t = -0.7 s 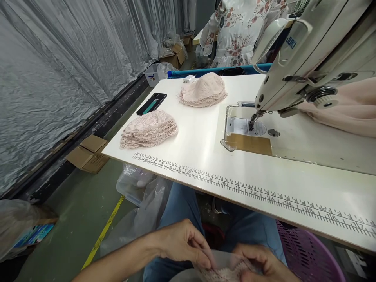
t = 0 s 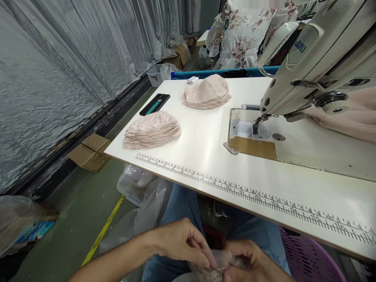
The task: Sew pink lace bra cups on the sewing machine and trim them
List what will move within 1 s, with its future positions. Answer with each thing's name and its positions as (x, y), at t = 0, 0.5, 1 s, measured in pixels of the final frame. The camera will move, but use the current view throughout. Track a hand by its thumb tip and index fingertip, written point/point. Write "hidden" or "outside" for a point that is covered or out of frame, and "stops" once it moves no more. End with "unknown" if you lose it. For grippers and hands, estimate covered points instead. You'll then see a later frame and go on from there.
right hand: (222, 279)/(231, 280) outside/(230, 281) (223, 259)/(230, 281)

